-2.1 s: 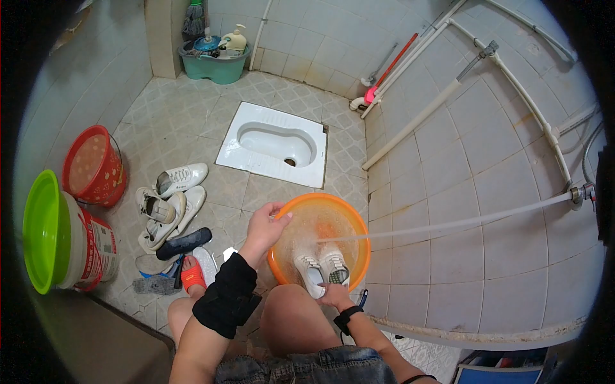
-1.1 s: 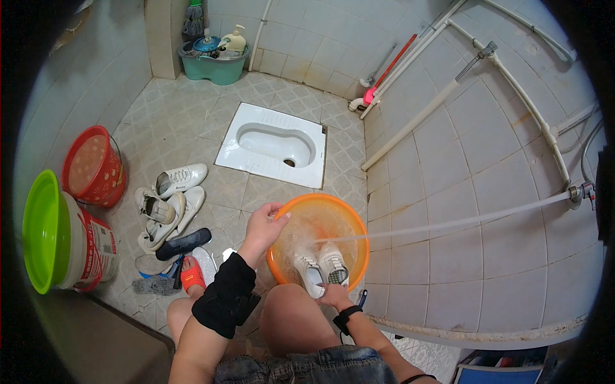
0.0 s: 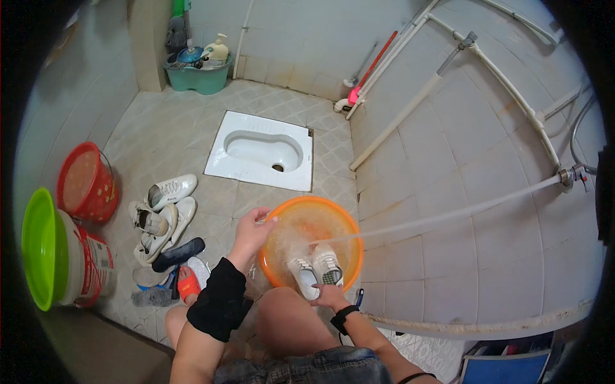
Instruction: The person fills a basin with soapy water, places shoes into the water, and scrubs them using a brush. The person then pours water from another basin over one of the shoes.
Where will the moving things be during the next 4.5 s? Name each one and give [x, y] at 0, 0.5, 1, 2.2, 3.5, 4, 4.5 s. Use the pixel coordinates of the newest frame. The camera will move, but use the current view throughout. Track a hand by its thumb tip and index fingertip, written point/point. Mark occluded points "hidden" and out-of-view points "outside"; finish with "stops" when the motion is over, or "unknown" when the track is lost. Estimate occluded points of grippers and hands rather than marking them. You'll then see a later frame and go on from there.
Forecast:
white sneaker with grey insole: [303, 275] [302, 274] [298, 250] [298, 250] [298, 250] [298, 250] [294, 247]
green plastic basin: [43, 249] [43, 249] hidden [31, 261] [216, 157] [237, 195] [238, 196]
left hand: [276, 219]/[270, 211] [270, 219]/[264, 210] [263, 223]/[259, 216] [47, 241]/[52, 229] [181, 220]/[181, 204] [224, 233]/[224, 232] [312, 271]/[317, 261]
right hand: [310, 305]/[316, 286] [317, 307]/[320, 287] [485, 251]/[492, 240] [566, 184]/[585, 187] [331, 259]/[334, 261] [331, 264]/[337, 258] [327, 265]/[331, 260]

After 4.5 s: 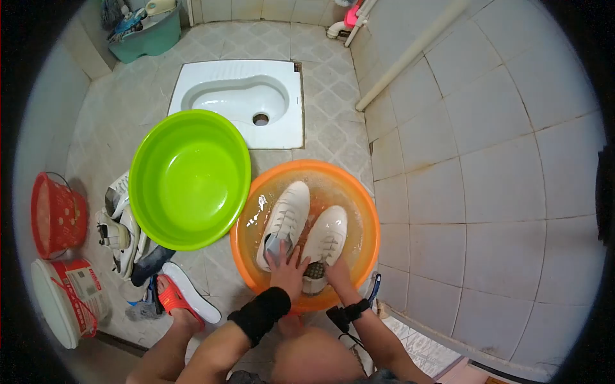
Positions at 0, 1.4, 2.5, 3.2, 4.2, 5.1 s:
white sneaker with grey insole: [284, 225] [289, 219] [310, 217] [286, 230] [298, 236] [288, 237]
white sneaker with checkered insole: [324, 246] [316, 230] hidden [326, 218] stops
dark blue scrub brush: [374, 288] [374, 288] [372, 287] [339, 244] [313, 239] [298, 239]
left hand: [300, 273]/[307, 257] [296, 266]/[298, 257] [302, 256]/[306, 220] [276, 234]/[284, 234] [292, 233]/[297, 235] [280, 235]/[289, 238]
right hand: [322, 259]/[329, 250] [318, 251]/[317, 251] [366, 291]/[374, 293] [341, 259]/[338, 247] [310, 240]/[311, 236] [300, 252]/[301, 241]

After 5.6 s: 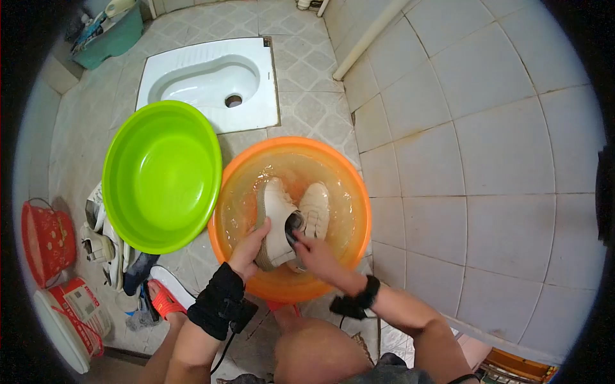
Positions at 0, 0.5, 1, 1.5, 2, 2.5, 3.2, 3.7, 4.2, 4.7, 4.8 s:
white sneaker with grey insole: [278, 221] [273, 222] [273, 203] [271, 215] [272, 226] [272, 229] [271, 223] [264, 209] [272, 207] [271, 216] [269, 216]
dark blue scrub brush: [294, 228] [286, 228] [289, 250] [284, 227] [283, 231] [281, 225] [285, 224] [332, 224] [285, 221] [267, 217] [287, 193]
left hand: [268, 221]/[277, 223] [264, 226]/[272, 227] [265, 235]/[259, 208] [265, 223]/[275, 223] [262, 228]/[274, 231] [261, 229]/[275, 234] [261, 223]/[270, 223] [263, 238]/[250, 213] [264, 253]/[252, 216] [255, 261]/[239, 226] [257, 260]/[239, 225]
right hand: [294, 243]/[293, 237] [290, 249]/[287, 243] [290, 259]/[295, 242] [287, 238]/[288, 226] [285, 243]/[280, 236] [278, 235]/[275, 229] [287, 231]/[283, 227] [336, 245]/[337, 228] [305, 242]/[305, 224] [288, 233]/[286, 218] [293, 213]/[294, 199]

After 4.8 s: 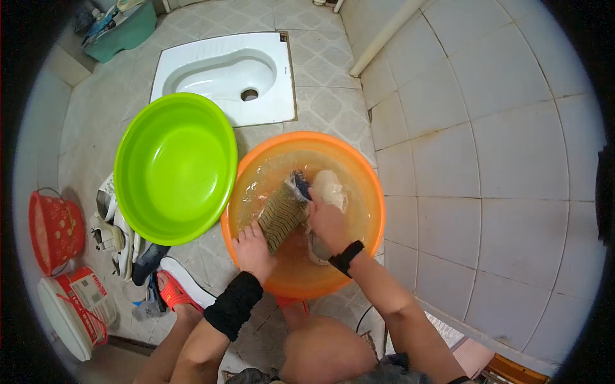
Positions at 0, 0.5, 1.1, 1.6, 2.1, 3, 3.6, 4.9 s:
white sneaker with grey insole: [283, 211] [278, 216] [273, 218] [270, 218] [257, 211] [260, 216] [278, 220] [293, 210]
dark blue scrub brush: [302, 188] [272, 208] [302, 190] [283, 201] [282, 225] [305, 193] [317, 212] [345, 222]
left hand: [269, 254]/[252, 219] [269, 233]/[277, 230] [259, 227]/[270, 224] [256, 229]/[268, 228] [249, 233]/[260, 233] [249, 233]/[260, 233] [278, 245]/[280, 234] [292, 218]/[292, 218]
right hand: [308, 208]/[309, 195] [299, 230]/[296, 212] [311, 210]/[312, 199] [298, 222]/[297, 211] [305, 244]/[303, 226] [314, 210]/[315, 198] [331, 232]/[330, 214] [354, 240]/[357, 232]

